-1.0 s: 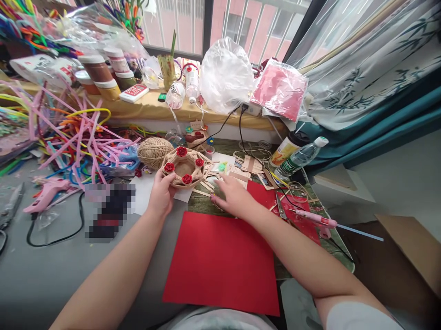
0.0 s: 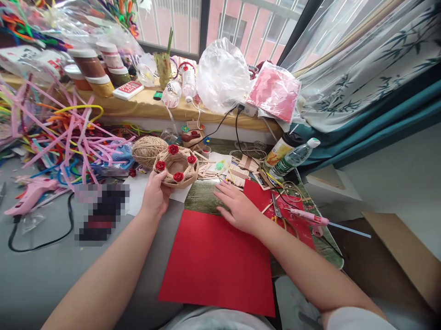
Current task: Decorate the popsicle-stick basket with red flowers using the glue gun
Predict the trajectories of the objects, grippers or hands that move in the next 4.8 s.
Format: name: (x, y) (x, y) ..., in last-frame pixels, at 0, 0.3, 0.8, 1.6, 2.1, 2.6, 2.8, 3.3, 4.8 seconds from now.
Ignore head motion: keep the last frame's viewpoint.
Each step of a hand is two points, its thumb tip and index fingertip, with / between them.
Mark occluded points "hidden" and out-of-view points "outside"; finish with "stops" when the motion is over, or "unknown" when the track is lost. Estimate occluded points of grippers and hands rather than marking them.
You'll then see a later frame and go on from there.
popsicle-stick basket with red roses: (176, 167) (179, 168) (185, 171) (187, 171) (184, 170) (184, 170) (185, 171) (184, 170) (171, 193)
yellow-handled scissors: (278, 213) (278, 217) (291, 219) stops
pink hot glue gun: (311, 219) (311, 219) (311, 217) (309, 210) (316, 209) (313, 217) (310, 215) (311, 210) (315, 213)
left hand: (166, 171)/(166, 165) (171, 172)/(169, 166) (179, 175)/(178, 165) (181, 175)/(179, 166) (177, 174)/(176, 164) (177, 174)/(176, 163) (178, 175)/(178, 165) (176, 175)/(176, 167) (157, 196)/(162, 182)
right hand: (219, 207)/(212, 193) (278, 239)/(274, 231) (302, 228)/(310, 219) (302, 219)/(312, 214) (313, 221)/(314, 220) (306, 228)/(310, 218) (302, 225)/(310, 217) (309, 223)/(317, 218) (237, 219)/(238, 222)

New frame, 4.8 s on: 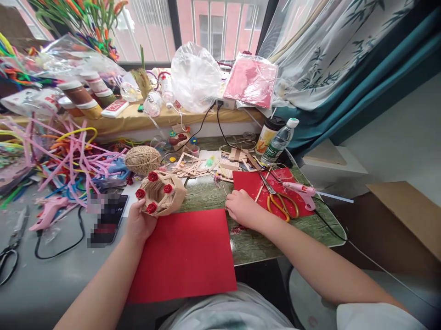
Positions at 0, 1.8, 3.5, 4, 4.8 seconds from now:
popsicle-stick basket with red roses: (161, 193) (158, 191) (153, 205) (157, 200) (164, 191)
large clean red paper sheet: (185, 255) (186, 255) (218, 239) (223, 226) (223, 226)
left hand: (148, 198)/(152, 185) (142, 196)/(148, 185) (142, 207)/(140, 199) (133, 201)/(135, 193) (171, 212)/(145, 180)
right hand: (228, 210)/(229, 213) (216, 220)/(215, 223) (232, 245)/(227, 221) (231, 235)/(221, 219) (222, 241)/(215, 222)

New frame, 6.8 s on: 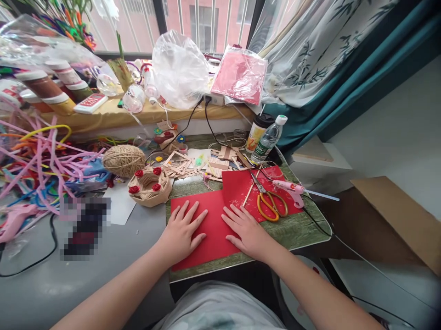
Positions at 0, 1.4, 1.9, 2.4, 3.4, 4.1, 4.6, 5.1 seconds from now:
glue-stained red paper sheet: (257, 192) (257, 192) (268, 210) (279, 212) (284, 202) (282, 204) stops
pink hot glue gun: (291, 189) (291, 189) (299, 184) (315, 190) (306, 197) (284, 173) stops
left hand: (203, 232)/(207, 211) (199, 231)/(204, 212) (268, 266)/(271, 240) (292, 276)/(288, 244) (293, 258)/(294, 233) (283, 266)/(289, 236) (287, 269)/(292, 237) (195, 204)/(204, 203)
right hand: (228, 236)/(221, 216) (277, 247)/(270, 239) (303, 192)/(302, 186) (316, 200)/(316, 194) (308, 205)/(310, 199) (287, 181)/(286, 176) (294, 184)/(299, 173) (255, 180)/(252, 180)

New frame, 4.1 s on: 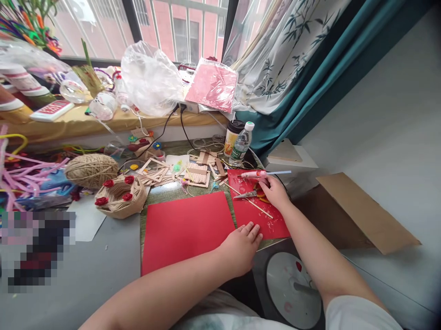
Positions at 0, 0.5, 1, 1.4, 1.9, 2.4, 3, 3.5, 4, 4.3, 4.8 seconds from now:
red pencil: hidden hidden hidden hidden (199, 181) (203, 207) (175, 199) (170, 201) (173, 198) stops
left hand: (258, 265)/(262, 235) (260, 267)/(265, 236) (170, 212)/(179, 209) (165, 221)/(169, 221) (172, 230)/(180, 216) (170, 263)/(186, 222) (180, 291)/(200, 244) (188, 285)/(207, 254) (176, 272)/(185, 257) (176, 268)/(174, 271) (175, 286)/(175, 281)
right hand: (260, 182)/(259, 178) (266, 185)/(270, 175) (230, 183)/(228, 183) (221, 181)/(220, 183) (211, 183)/(211, 175) (207, 209)/(199, 200) (159, 196)/(157, 201) (158, 199)/(157, 196) stops

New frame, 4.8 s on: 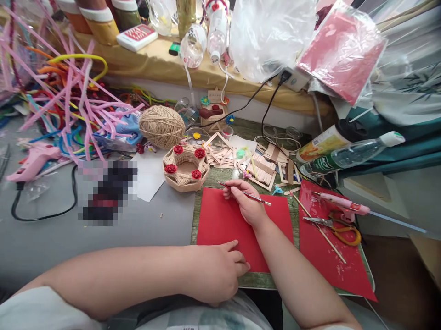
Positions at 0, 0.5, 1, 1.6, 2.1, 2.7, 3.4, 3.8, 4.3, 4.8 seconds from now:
popsicle-stick basket with red roses: (186, 168) (186, 168) (186, 168) (187, 167) (169, 145) (179, 162) (176, 162) stops
red pencil: (247, 194) (252, 195) (254, 195) (256, 196) (255, 196) (253, 199) (252, 199) (250, 212) (242, 175) (247, 172)
left hand: (228, 293)/(227, 286) (240, 272)/(240, 275) (198, 177)/(182, 143) (193, 191)/(176, 142) (135, 140)/(164, 134) (184, 178)/(176, 149) (234, 271)/(240, 251) (230, 276)/(250, 246) (227, 276)/(246, 246) (229, 267)/(246, 247)
right hand: (232, 187)/(227, 184) (232, 188)/(229, 187) (235, 187)/(229, 186) (237, 187)/(229, 186) (233, 188)/(230, 186) (231, 192)/(230, 187) (233, 189)/(229, 188) (237, 191)/(235, 184) (241, 163)/(240, 160) (245, 164)/(245, 162)

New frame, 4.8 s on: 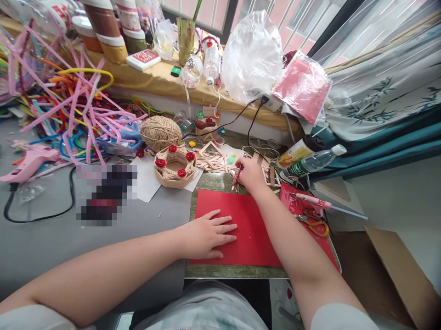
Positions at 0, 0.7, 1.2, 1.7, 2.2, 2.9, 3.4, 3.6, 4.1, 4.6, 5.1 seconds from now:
red pencil: (237, 175) (237, 196) (234, 219) (241, 221) (238, 188) (233, 188) stops
single wooden popsicle stick: hidden (240, 168) (215, 203) (214, 203) (214, 201) (213, 200) (213, 195) stops
left hand: (224, 257)/(238, 239) (224, 256)/(235, 236) (224, 253)/(225, 213) (225, 247)/(223, 213) (225, 245)/(223, 213) (225, 242)/(223, 212) stops
right hand: (235, 169)/(235, 167) (237, 184)/(232, 183) (228, 210)/(225, 211) (231, 210)/(224, 202) (223, 184)/(223, 187) stops

